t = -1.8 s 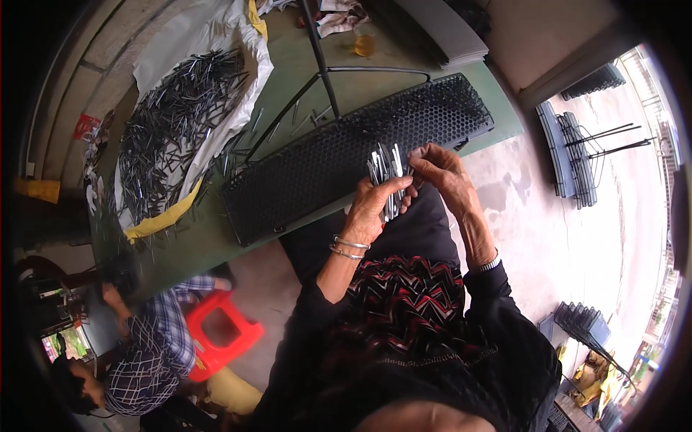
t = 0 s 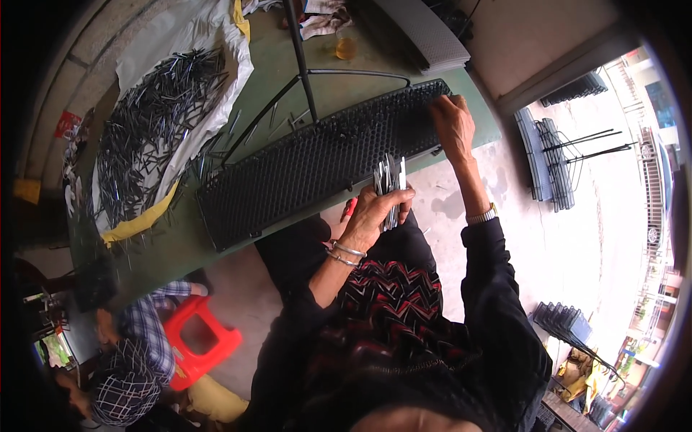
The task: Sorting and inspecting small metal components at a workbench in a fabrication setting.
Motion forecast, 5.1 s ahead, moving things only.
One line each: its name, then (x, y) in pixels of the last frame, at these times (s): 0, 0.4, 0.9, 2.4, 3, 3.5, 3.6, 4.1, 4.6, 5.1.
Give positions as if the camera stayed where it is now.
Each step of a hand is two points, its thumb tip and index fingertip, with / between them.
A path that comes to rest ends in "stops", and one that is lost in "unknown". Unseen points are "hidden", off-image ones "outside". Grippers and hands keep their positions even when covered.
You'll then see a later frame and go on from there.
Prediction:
left hand: (412, 193)/(409, 194) (416, 195)/(412, 199) (418, 187)/(417, 187) (416, 185)/(414, 190) (421, 189)/(419, 192) (423, 191)/(420, 195) (423, 191)/(419, 195) (422, 191)/(420, 197) (424, 194)/(419, 199) (421, 182)/(419, 187)
right hand: (436, 106)/(436, 103) (417, 164)/(417, 163) (422, 165)/(423, 164) (457, 111)/(459, 111) (444, 106)/(445, 105) (444, 107)/(446, 103) (444, 107)/(448, 104) (447, 110)/(449, 108) (427, 164)/(427, 166) (435, 153)/(432, 163)

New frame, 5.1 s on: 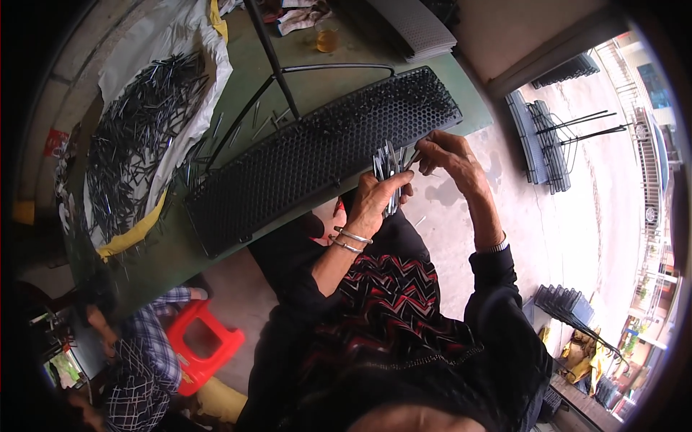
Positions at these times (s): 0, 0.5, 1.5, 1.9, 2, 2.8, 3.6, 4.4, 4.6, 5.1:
bundle of thin metal strips: (388, 176) (393, 177) (400, 180) (396, 175) (399, 175) (398, 179) (406, 181) (409, 179) (413, 181) (411, 185)
left hand: (411, 174)/(409, 179) (414, 178)/(411, 183) (421, 182)/(417, 186) (419, 176)/(414, 179) (421, 176)/(417, 179) (419, 176)/(417, 184) (428, 182)/(424, 186) (432, 181)/(426, 187) (436, 183)/(431, 189) (433, 190)/(429, 192)
right hand: (423, 143)/(421, 153) (456, 104)/(457, 107) (426, 158)/(423, 157) (459, 110)/(458, 110) (457, 103)/(457, 103) (440, 112)/(444, 107) (449, 102)/(452, 100) (463, 113)/(469, 112) (463, 106)/(469, 103) (450, 111)/(451, 105)

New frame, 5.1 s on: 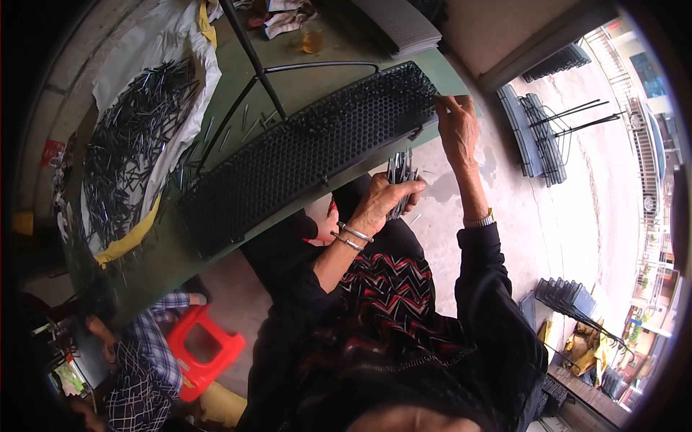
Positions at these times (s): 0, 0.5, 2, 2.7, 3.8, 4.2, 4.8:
bundle of thin metal strips: (400, 179) (403, 184) (399, 181) (385, 172) (394, 179) (382, 172) (376, 173)
left hand: (423, 184)/(419, 186) (424, 186)/(419, 192) (420, 183)/(420, 184) (405, 166)/(408, 167) (413, 174)/(411, 174) (401, 167)/(402, 161) (395, 167)/(397, 164)
right hand: (437, 104)/(438, 98) (420, 157)/(418, 155) (411, 153)/(411, 153) (425, 92)/(426, 90) (393, 139)/(379, 152) (402, 153)/(399, 160) (403, 150)/(401, 155)

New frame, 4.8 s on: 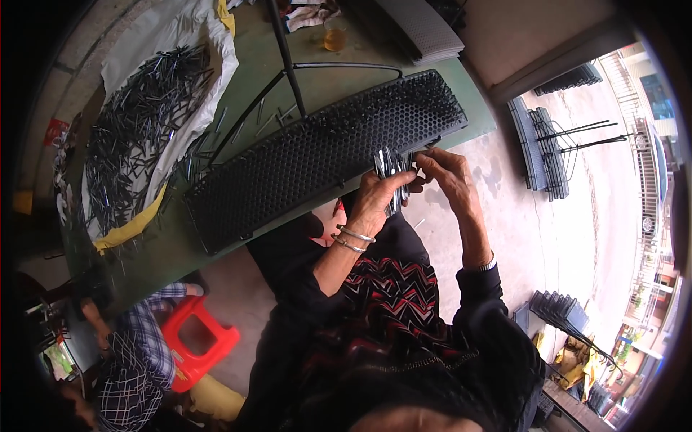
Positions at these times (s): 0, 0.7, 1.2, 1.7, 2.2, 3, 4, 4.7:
single thin metal strip: (412, 162) (435, 127) hidden hidden hidden hidden hidden hidden
right hand: (421, 158)/(417, 163) (447, 122)/(442, 120) (439, 98)/(437, 94) (430, 105)/(427, 96) (419, 156)/(416, 154) (455, 116)/(451, 117) (450, 105)/(449, 101) (440, 104)/(439, 100)

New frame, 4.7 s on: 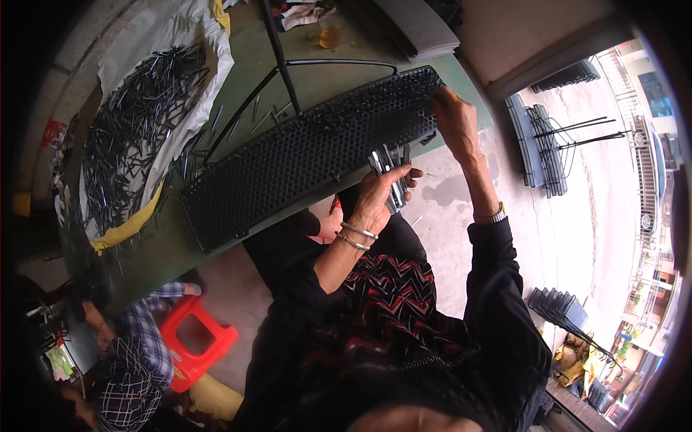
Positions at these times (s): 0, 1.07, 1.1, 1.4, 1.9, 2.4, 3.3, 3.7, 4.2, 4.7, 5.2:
right hand: (437, 100)/(435, 96) (429, 108)/(430, 101) (430, 108)/(431, 101) (418, 150)/(415, 152) (420, 157)/(418, 159) (416, 159)/(418, 157) (454, 104)/(456, 103) (440, 104)/(444, 100) (437, 105)/(437, 99) (419, 146)/(419, 140) (463, 122)/(462, 123)

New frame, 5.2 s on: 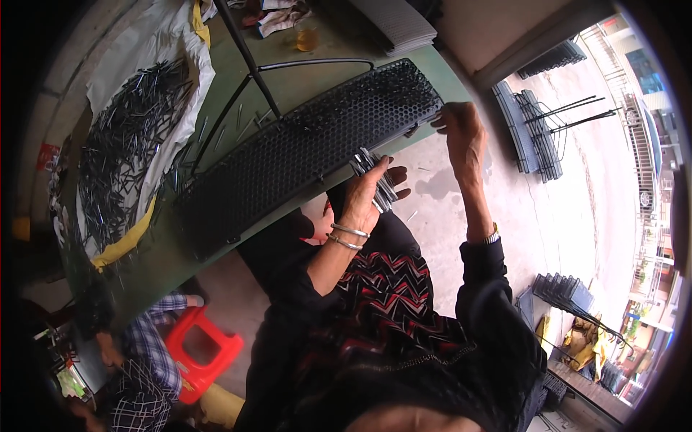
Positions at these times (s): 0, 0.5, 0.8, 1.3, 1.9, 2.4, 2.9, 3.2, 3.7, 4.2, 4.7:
single thin metal strip: hidden hidden hidden hidden hidden (382, 152) (393, 134) hidden hidden hidden hidden
right hand: (445, 111)/(444, 112) (436, 101)/(434, 98) (430, 105)/(429, 96) (401, 153)/(400, 154) (394, 146)/(392, 146) (391, 143)/(390, 144) (406, 117)/(404, 117) (409, 84)/(409, 82) (400, 82)/(401, 80) (396, 87)/(396, 81) (394, 91)/(394, 83)

